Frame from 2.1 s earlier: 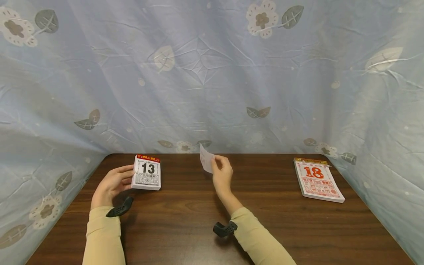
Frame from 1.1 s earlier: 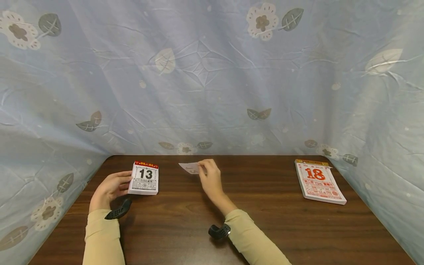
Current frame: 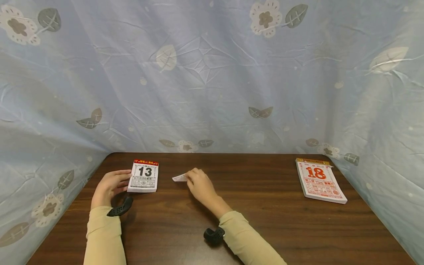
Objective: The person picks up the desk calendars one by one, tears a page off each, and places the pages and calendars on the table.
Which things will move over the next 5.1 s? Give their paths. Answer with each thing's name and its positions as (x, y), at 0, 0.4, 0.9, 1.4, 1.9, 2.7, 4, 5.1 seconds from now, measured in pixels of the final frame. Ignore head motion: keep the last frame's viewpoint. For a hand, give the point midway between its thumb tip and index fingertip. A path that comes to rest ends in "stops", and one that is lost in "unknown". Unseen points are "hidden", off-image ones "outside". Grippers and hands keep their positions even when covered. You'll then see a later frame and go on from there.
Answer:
left hand: (133, 173) (131, 172) (128, 171) (126, 171) (125, 170) (124, 168) (124, 160) (156, 151)
right hand: (186, 178) (182, 183) (177, 190) (174, 192) (171, 190) (169, 188) (173, 183) (201, 178)

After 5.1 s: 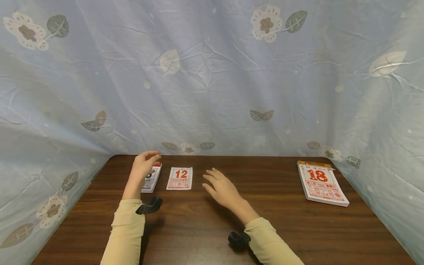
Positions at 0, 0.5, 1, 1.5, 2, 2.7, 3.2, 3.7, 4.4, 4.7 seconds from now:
left hand: (158, 153) (182, 156) (203, 165) (215, 170) (225, 173) (237, 173) (257, 171) (271, 171) (285, 171) (287, 170)
right hand: (203, 180) (216, 180) (233, 181) (254, 180) unknown

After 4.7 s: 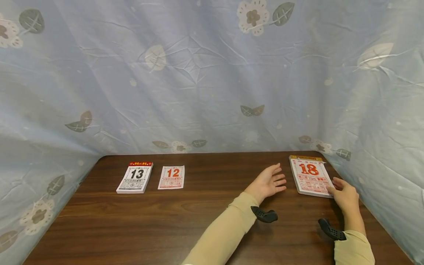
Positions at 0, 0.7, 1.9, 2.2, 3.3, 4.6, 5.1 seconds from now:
large gold-topped tear-off calendar: (312, 175) (308, 176) (306, 176) (306, 176) (304, 176) (299, 173) (296, 170)
left hand: (279, 166) (280, 166) (282, 166) (283, 167) (293, 175) (286, 175) (281, 174)
right hand: (330, 181) (325, 182) (324, 183) (323, 183) (319, 184) (314, 178) (311, 173)

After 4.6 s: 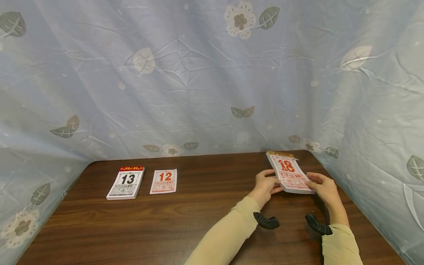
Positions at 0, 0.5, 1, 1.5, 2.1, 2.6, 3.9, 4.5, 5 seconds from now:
large gold-topped tear-off calendar: (290, 172) (286, 168) (282, 167) (276, 167) (267, 165) (256, 165) (238, 164) (234, 165) (231, 165)
left hand: (277, 175) (272, 174) (268, 173) (261, 172) (250, 171) (239, 171) (220, 164) (217, 162) (214, 163)
right hand: (304, 177) (301, 171) (297, 169) (291, 167) (281, 167) (271, 167) (254, 166) (250, 167) (247, 168)

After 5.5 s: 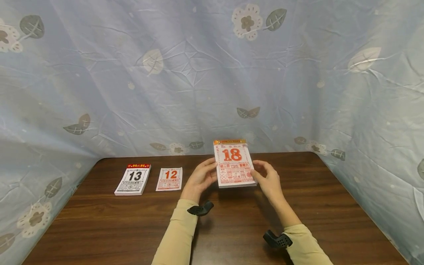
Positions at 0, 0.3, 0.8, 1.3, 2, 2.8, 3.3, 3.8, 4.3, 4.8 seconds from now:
large gold-topped tear-off calendar: (234, 163) (232, 163) (234, 162) (235, 163) (237, 163) (239, 164) stops
left hand: (218, 161) (217, 161) (218, 160) (220, 160) (221, 160) (225, 161) (225, 161) stops
right hand: (251, 166) (248, 165) (234, 176) (232, 178) (233, 177) (238, 179) (237, 178) (243, 172) (246, 170) (251, 168)

